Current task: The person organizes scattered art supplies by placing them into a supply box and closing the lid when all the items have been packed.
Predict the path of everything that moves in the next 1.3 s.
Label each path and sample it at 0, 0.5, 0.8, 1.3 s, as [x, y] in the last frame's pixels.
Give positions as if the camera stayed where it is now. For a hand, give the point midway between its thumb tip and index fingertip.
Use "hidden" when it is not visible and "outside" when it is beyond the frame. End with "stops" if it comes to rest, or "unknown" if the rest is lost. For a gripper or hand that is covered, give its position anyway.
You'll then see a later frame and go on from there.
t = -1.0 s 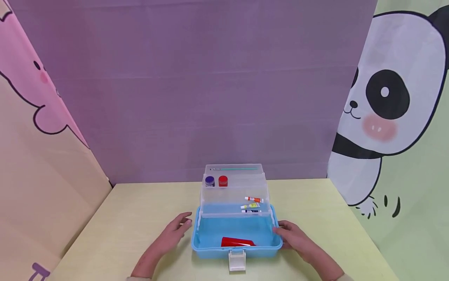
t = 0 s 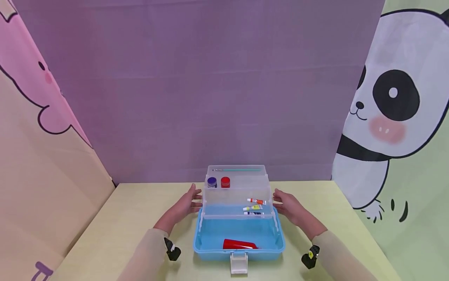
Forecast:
right hand: [267, 191] [265, 185] [265, 185] [264, 180]

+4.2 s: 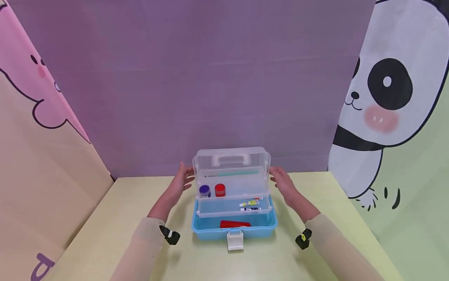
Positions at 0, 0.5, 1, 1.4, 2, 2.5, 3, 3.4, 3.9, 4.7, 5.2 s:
blue plastic supply box with clear lid: [234, 201] [234, 204] [233, 204] [234, 206] [234, 210] stops
left hand: [185, 166] [188, 169] [193, 171] [190, 179] [190, 193] [190, 202] [191, 208] [192, 211] [195, 215] stops
right hand: [262, 169] [263, 169] [262, 171] [263, 176] [266, 189] [267, 199] [266, 206] [267, 210] [267, 214] [266, 216] [262, 215]

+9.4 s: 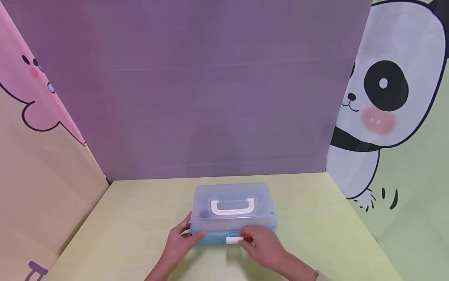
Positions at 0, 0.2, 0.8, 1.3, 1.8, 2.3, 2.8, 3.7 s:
right hand: [232, 239] [232, 232] [232, 233] [234, 232] [231, 225] stops

